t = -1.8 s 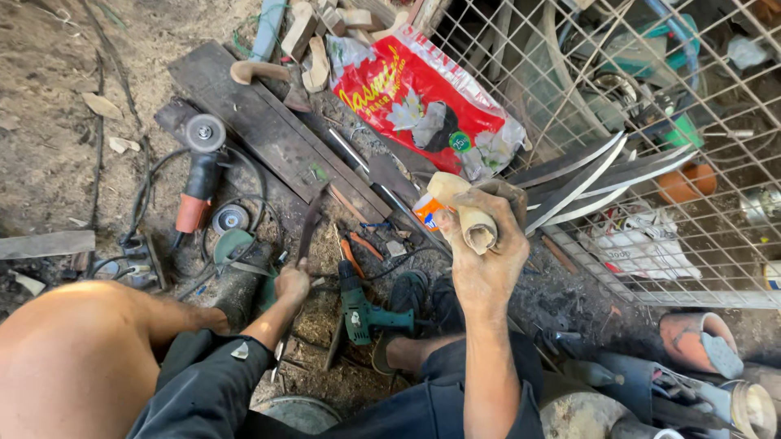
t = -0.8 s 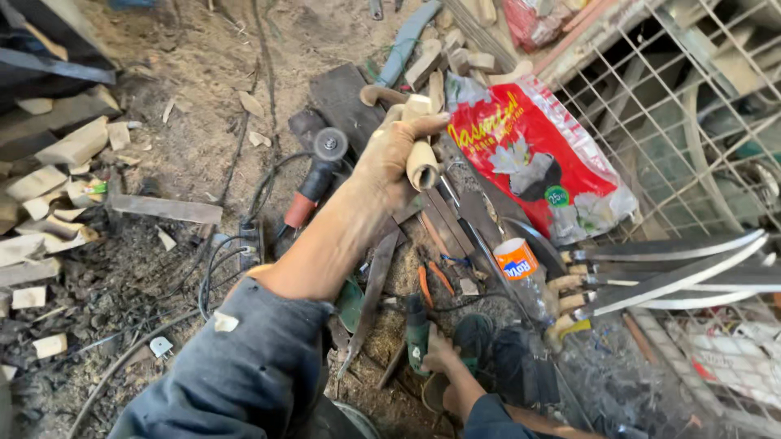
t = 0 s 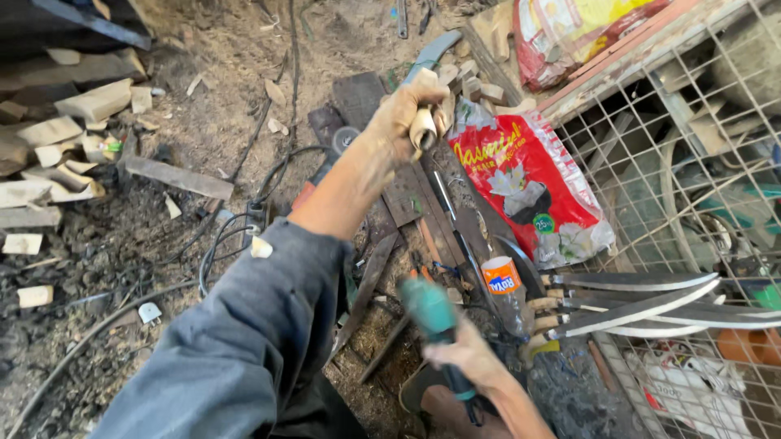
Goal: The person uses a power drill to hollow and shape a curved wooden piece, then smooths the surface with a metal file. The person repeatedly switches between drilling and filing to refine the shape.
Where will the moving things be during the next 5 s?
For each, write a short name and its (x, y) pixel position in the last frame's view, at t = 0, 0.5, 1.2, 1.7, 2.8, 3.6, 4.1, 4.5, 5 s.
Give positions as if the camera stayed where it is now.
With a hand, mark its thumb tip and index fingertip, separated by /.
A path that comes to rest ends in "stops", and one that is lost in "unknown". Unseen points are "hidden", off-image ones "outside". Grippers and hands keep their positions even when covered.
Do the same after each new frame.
curved wooden handle: (423, 116) (381, 94) (406, 126) (414, 125) (403, 127) (403, 121) (404, 127) (393, 124) (419, 122)
teal power drill: (432, 315) (508, 315) (459, 319) (439, 318) (445, 319) (466, 310) (453, 321) (451, 317) (444, 293)
left hand: (445, 95)/(442, 97) (398, 69)/(393, 76) (424, 115)/(410, 83) (438, 116)/(425, 79) (405, 73)/(407, 91) (391, 68)/(404, 91) (410, 72)/(411, 91) (407, 80)/(404, 89) (443, 92)/(436, 96)
right hand: (429, 359)/(427, 310) (475, 359)/(480, 333) (438, 388)/(472, 340) (428, 375)/(447, 345) (408, 357)/(415, 340) (419, 368)/(430, 316) (407, 373)/(425, 326) (410, 375)/(422, 320) (408, 342)/(421, 314)

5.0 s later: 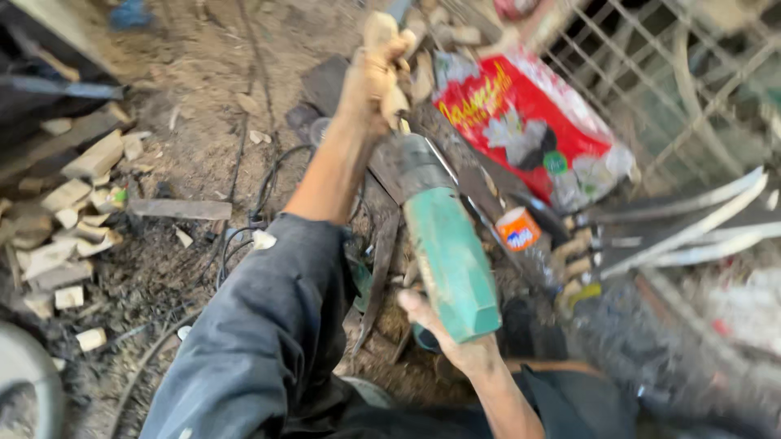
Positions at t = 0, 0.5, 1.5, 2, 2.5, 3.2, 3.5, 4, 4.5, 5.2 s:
curved wooden handle: (388, 73) (382, 86) (384, 86) (380, 80) (350, 59) (394, 88) (402, 81) (493, 124) (455, 68) (417, 86)
teal power drill: (445, 246) (455, 254) (464, 255) (479, 250) (498, 281) (573, 247) (567, 245) (596, 233) (597, 238) (560, 255)
left hand: (406, 33)/(400, 39) (401, 59)/(400, 61) (401, 49)/(387, 58) (389, 43)/(377, 48) (354, 23)/(331, 1) (413, 53)/(408, 58) (390, 48)/(408, 45) (481, 86)/(507, 104) (479, 50)/(470, 31) (423, 56)/(423, 56)
right hand: (409, 299)/(421, 270) (423, 302)/(432, 266) (419, 313)/(429, 264) (434, 310)/(438, 262) (447, 323)/(453, 291) (512, 290)/(545, 255) (518, 294)/(526, 253) (543, 262)/(564, 225) (541, 268)/(568, 229) (505, 296)/(535, 246)

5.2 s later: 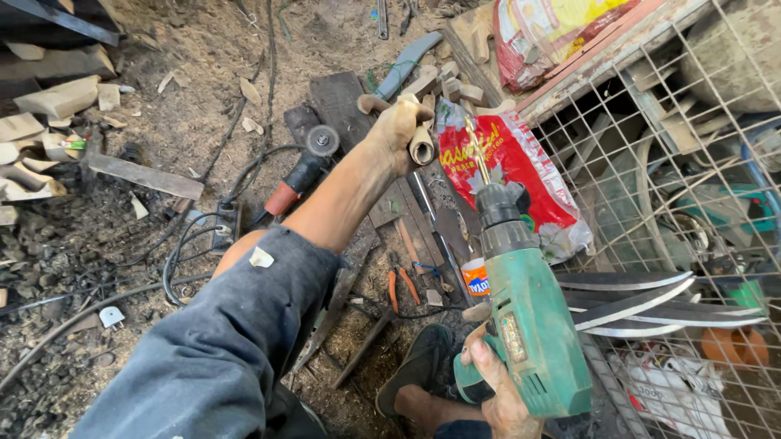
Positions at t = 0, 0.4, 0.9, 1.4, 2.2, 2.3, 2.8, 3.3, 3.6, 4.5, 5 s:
curved wooden handle: (419, 134) (460, 161) (462, 165) (407, 111) (426, 119) (425, 120) (426, 122) (432, 127) (433, 126) (436, 123) (434, 116)
teal power drill: (532, 315) (562, 303) (549, 303) (524, 333) (476, 322) (483, 334) (477, 332) (466, 328) (474, 329) (488, 324) (494, 327)
left hand: (430, 110)/(429, 110) (448, 130)/(457, 140) (449, 134)/(451, 146) (402, 76)/(398, 84) (418, 67)/(429, 88) (420, 66)/(427, 82) (418, 66)/(424, 85) (428, 69)/(433, 91) (425, 69)/(435, 89) (418, 62)/(435, 82) (410, 55)/(427, 71)
right hand: (478, 345)/(510, 302) (512, 329)/(525, 313) (500, 326)/(517, 305) (470, 360)/(500, 310) (438, 351)/(453, 333) (436, 361)/(444, 343) (424, 364)/(439, 342) (408, 369)/(429, 324) (413, 370)/(436, 320) (424, 371)/(432, 335) (433, 375)/(441, 326)

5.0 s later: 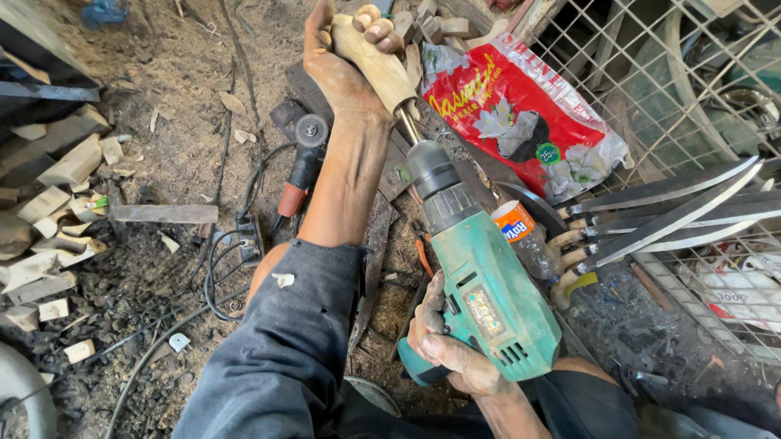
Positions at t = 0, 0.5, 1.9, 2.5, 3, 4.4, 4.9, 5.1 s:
curved wooden handle: (372, 63) (371, 61) (360, 54) (364, 59) (357, 54) (374, 67) (377, 62) (374, 57)
teal power drill: (487, 277) (488, 272) (484, 272) (491, 264) (517, 277) (478, 272) (486, 274) (500, 273)
left hand: (317, 2)/(344, 14) (313, 3)/(343, 15) outside outside/(337, 5) outside (336, 4)/(359, 20) outside/(363, 10) outside/(361, 7)
right hand: (432, 344)/(433, 290) (430, 344)/(433, 303) (437, 324)/(446, 280) (441, 334)/(429, 272) (458, 329)/(463, 275) (419, 345)/(423, 282) (429, 335)/(439, 277) (441, 328)/(452, 275)

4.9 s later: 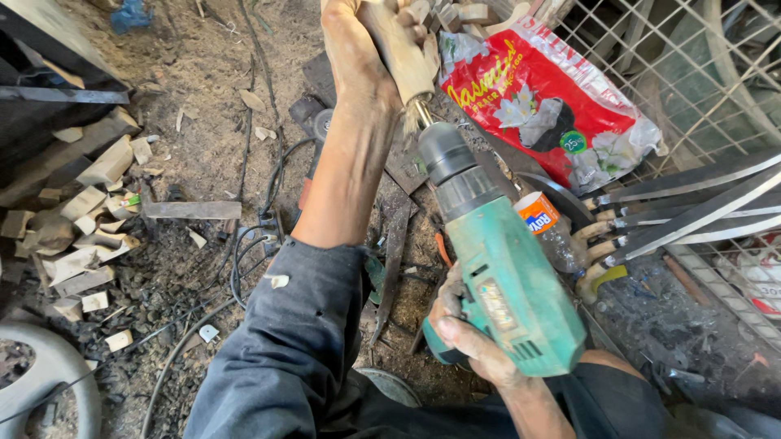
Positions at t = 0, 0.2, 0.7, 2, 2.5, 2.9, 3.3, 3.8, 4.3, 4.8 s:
curved wooden handle: (394, 48) (390, 42) (385, 51) (404, 63) (404, 57) (426, 91) (487, 216) (499, 266) (495, 267) (496, 260)
teal power drill: (504, 266) (518, 265) (516, 249) (564, 240) (561, 235) (560, 235) (565, 211) (583, 226) (578, 226) (571, 223)
left hand: outside outside outside (421, 32)/(404, 9) (424, 35)/(408, 4) (447, 58)/(460, 52) (472, 165)/(500, 164) (485, 230)/(513, 240) (481, 227)/(516, 255) (478, 221)/(509, 241)
right hand: (444, 327)/(455, 268) (456, 319)/(468, 267) (461, 323)/(456, 263) (506, 287)/(529, 238) (512, 279)/(531, 237) (507, 279)/(529, 235) (520, 264)/(539, 221) (538, 264)/(557, 232) stops

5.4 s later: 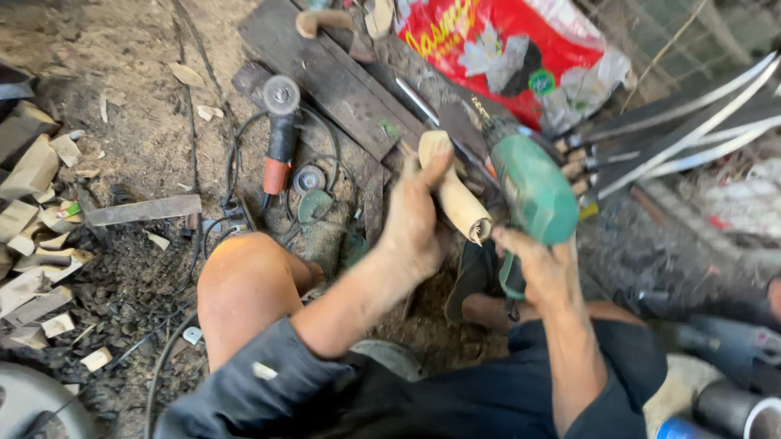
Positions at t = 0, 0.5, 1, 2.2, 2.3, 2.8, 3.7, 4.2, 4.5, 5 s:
curved wooden handle: (455, 193) (311, 10) (318, 4) (344, 24) (343, 32) (346, 33) (350, 29) hidden hidden hidden
teal power drill: (531, 185) (513, 245) (485, 240) (470, 234) (457, 243) (458, 239) (485, 224) (501, 211) (443, 179) (424, 197)
left hand: (445, 144)/(449, 140) outside outside outside outside outside outside unknown
right hand: (499, 231)/(513, 197) (483, 288)/(482, 253) (462, 287)/(466, 260) (426, 291)/(432, 261) (426, 290)/(431, 256) (421, 296)/(430, 260) (439, 296)/(434, 250) (467, 248)/(472, 226) (451, 217)/(462, 172) (440, 225)/(443, 191)

